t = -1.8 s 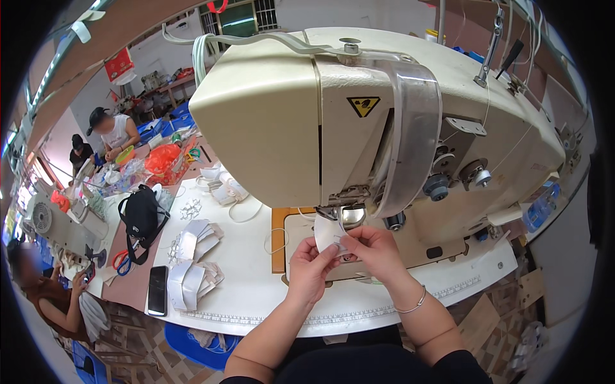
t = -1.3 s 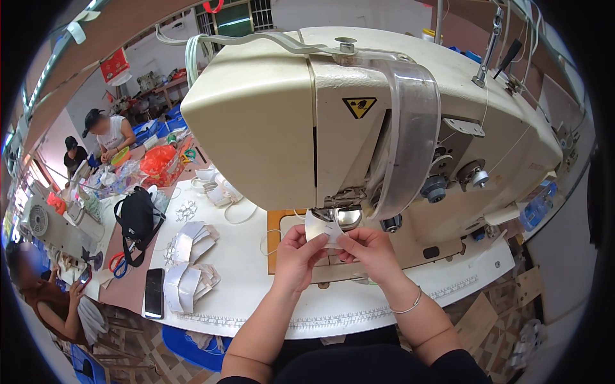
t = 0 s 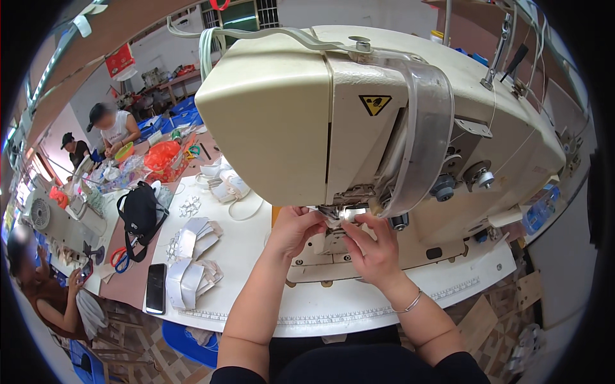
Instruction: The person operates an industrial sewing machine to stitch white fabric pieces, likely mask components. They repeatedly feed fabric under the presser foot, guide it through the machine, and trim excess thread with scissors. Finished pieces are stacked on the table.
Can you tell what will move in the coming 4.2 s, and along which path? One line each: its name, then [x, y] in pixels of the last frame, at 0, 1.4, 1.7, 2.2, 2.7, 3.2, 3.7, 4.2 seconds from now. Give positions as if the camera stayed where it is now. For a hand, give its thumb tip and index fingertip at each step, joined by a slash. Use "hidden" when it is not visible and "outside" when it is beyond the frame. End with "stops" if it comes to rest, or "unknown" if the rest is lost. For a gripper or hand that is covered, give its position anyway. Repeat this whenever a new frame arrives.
single white fabric piece: [317, 217] [309, 217] [308, 217] [309, 217] [314, 235] [321, 235] [325, 233] [328, 223]
left hand: [324, 212]/[325, 208] [321, 219]/[318, 213] [321, 218]/[318, 212] [316, 216]/[317, 211] [326, 243]/[330, 242] [323, 250]/[328, 226] [315, 249]/[333, 245] [308, 228]/[323, 226]
right hand: [350, 240]/[346, 223] [349, 243]/[347, 226] [349, 244]/[347, 226] [352, 241]/[349, 225] [372, 222]/[380, 213] [334, 234]/[324, 237] [345, 240]/[337, 251] [346, 240]/[335, 247]

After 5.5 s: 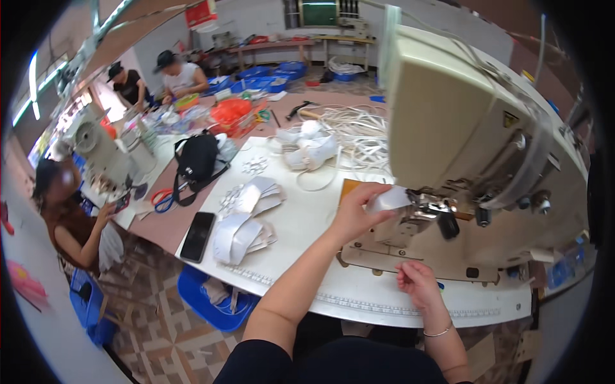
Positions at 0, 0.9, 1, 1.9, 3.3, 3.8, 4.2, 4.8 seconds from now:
stack of white fabric pieces: [241, 238] [299, 261] [315, 258] [354, 261] [365, 271] [298, 242] [279, 247] [300, 256]
stack of white fabric pieces: [258, 196] [258, 196] [258, 196] [286, 210] hidden hidden hidden hidden
left hand: [387, 214]/[384, 188] [294, 269]/[276, 250] [308, 271]/[293, 249] [291, 229]/[273, 201] [366, 315]/[350, 262] [303, 274]/[286, 238] [285, 282]/[270, 245] [289, 288]/[301, 239]
right hand: [405, 265]/[397, 269] [308, 276]/[316, 261] [316, 271]/[332, 249] [366, 255]/[368, 240] [365, 287]/[380, 252] [439, 286]/[439, 283] [356, 254]/[356, 247] [334, 231]/[334, 226]

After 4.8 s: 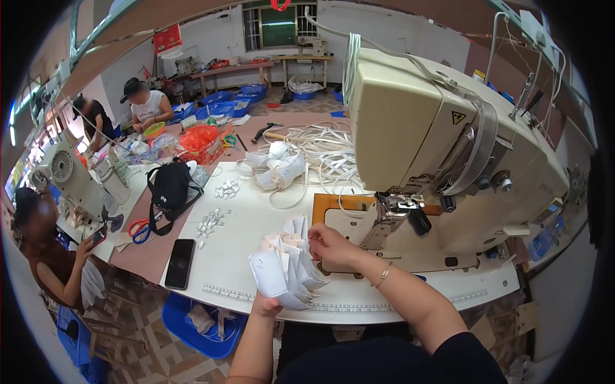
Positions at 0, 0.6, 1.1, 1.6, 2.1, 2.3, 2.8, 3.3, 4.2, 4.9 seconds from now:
stack of white fabric pieces: [284, 269] [315, 293] [302, 282] [246, 255] [308, 275] [335, 300] [274, 255] [320, 269] stops
blue and green thread snips: [419, 278] [419, 278] [419, 278] [419, 278] [419, 278] [419, 278] [419, 278] [410, 273] [386, 259] [382, 263]
white tie string: [309, 240] [320, 251] [314, 247] [286, 308] [343, 250] [316, 302] [267, 286] [305, 309] [312, 308] [321, 304]
left hand: [279, 301]/[282, 254] [307, 329]/[306, 272] [297, 310]/[299, 263] [256, 270]/[237, 245] [304, 319]/[310, 271] [317, 328]/[327, 285] [287, 280]/[275, 245] [333, 318]/[316, 265] [341, 312]/[321, 268] [334, 307]/[319, 263]
right hand: [313, 243]/[311, 239] [335, 236]/[322, 223] [331, 231]/[320, 238] [360, 325]/[353, 331] [344, 258]/[311, 243] [323, 304]/[283, 278] [369, 293]/[369, 277] [385, 264]/[381, 252] [367, 268]/[373, 258] [372, 267]/[372, 264]

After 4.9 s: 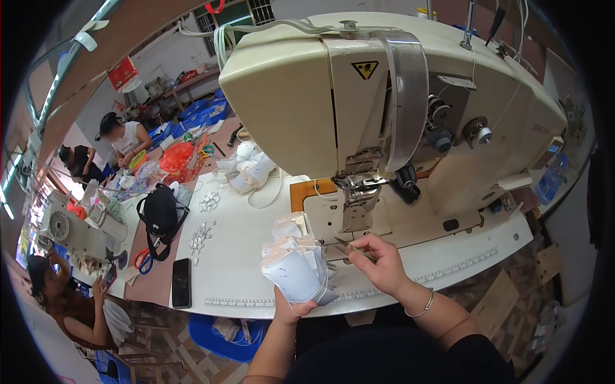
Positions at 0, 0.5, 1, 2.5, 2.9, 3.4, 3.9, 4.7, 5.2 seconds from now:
stack of white fabric pieces: [296, 264] [305, 265] [305, 263] [309, 265] [311, 265] [321, 264] [149, 250] [151, 272] [151, 272]
bundle of white fabric pieces: [248, 169] [248, 169] [248, 169] [248, 169] [248, 169] [248, 169] [248, 169] [251, 162] [281, 238]
blue and green thread snips: [356, 251] [342, 245] [348, 254] [352, 263] [363, 258] [353, 256] [357, 262] [415, 246] [423, 247]
white tie string: [307, 300] [319, 296] [321, 297] [324, 305] [323, 305] hidden hidden hidden hidden
left hand: [317, 302]/[299, 258] [319, 305]/[305, 259] [324, 304]/[305, 260] [335, 312]/[317, 264] [334, 308]/[313, 262] [335, 311]/[288, 260] [172, 263]/[139, 255] [267, 180]/[241, 147] [287, 261]/[259, 210]
right hand: [350, 254]/[351, 250] [337, 252]/[339, 247] [340, 260]/[344, 251] [359, 266]/[354, 269] [348, 268]/[358, 249] [333, 261]/[330, 243] [349, 267]/[348, 257] [415, 251]/[422, 239] [320, 262]/[320, 252]

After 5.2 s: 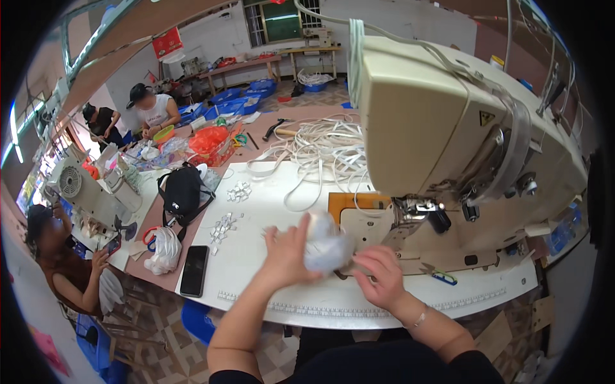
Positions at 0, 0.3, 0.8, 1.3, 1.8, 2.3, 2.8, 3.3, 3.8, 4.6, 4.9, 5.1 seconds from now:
bundle of white fabric pieces: [325, 245] [324, 263] [333, 274] [341, 253] [306, 201] [315, 206] stops
single white fabric piece: hidden hidden hidden hidden hidden [385, 256] [402, 238] [399, 232] [353, 278] stops
left hand: [319, 269]/[303, 212] [339, 290]/[311, 245] [323, 299]/[320, 247] [336, 282]/[329, 226] [310, 236]/[290, 200] [329, 241]/[310, 226] [393, 234]/[387, 234] [396, 220]/[394, 208] [373, 237]/[366, 218] [389, 264]/[403, 262] [395, 265]/[399, 263] [393, 256]/[395, 255]
right hand: [357, 275]/[360, 266] [331, 281]/[333, 274] [419, 251]/[413, 255] [356, 279]/[353, 256] [315, 226]/[324, 216] [387, 264]/[386, 254] [406, 247]/[401, 253] [407, 237]/[402, 240] [407, 211]/[411, 204] [405, 294]/[405, 296] [433, 276]/[433, 270] [433, 277]/[436, 268]

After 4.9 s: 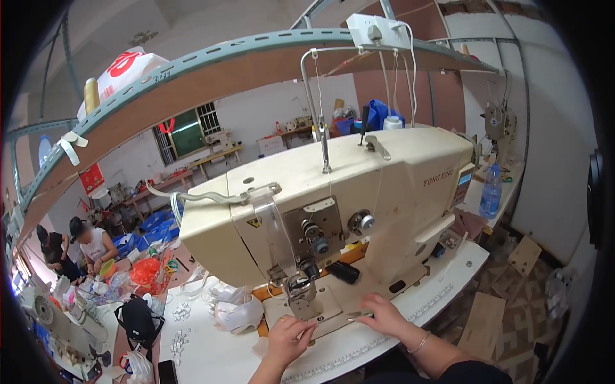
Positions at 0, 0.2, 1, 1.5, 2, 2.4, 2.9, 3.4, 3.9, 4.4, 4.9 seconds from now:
blue and green thread snips: [361, 314] [367, 312] [319, 335] [343, 326] [347, 321] [347, 321] [348, 319] [349, 318] [325, 293] stops
left hand: [312, 328]/[313, 326] [307, 322]/[307, 321] [297, 319]/[294, 317] [288, 289]/[285, 286] [293, 287]/[289, 284] stops
right hand: [362, 319]/[360, 314] [370, 317]/[368, 310] [317, 321]/[312, 338] [345, 308]/[335, 324] [350, 307]/[340, 322] [351, 307]/[340, 322] [352, 307]/[342, 321] [353, 305]/[343, 319] [320, 283]/[311, 278] [316, 281]/[309, 277] [315, 281]/[308, 276]

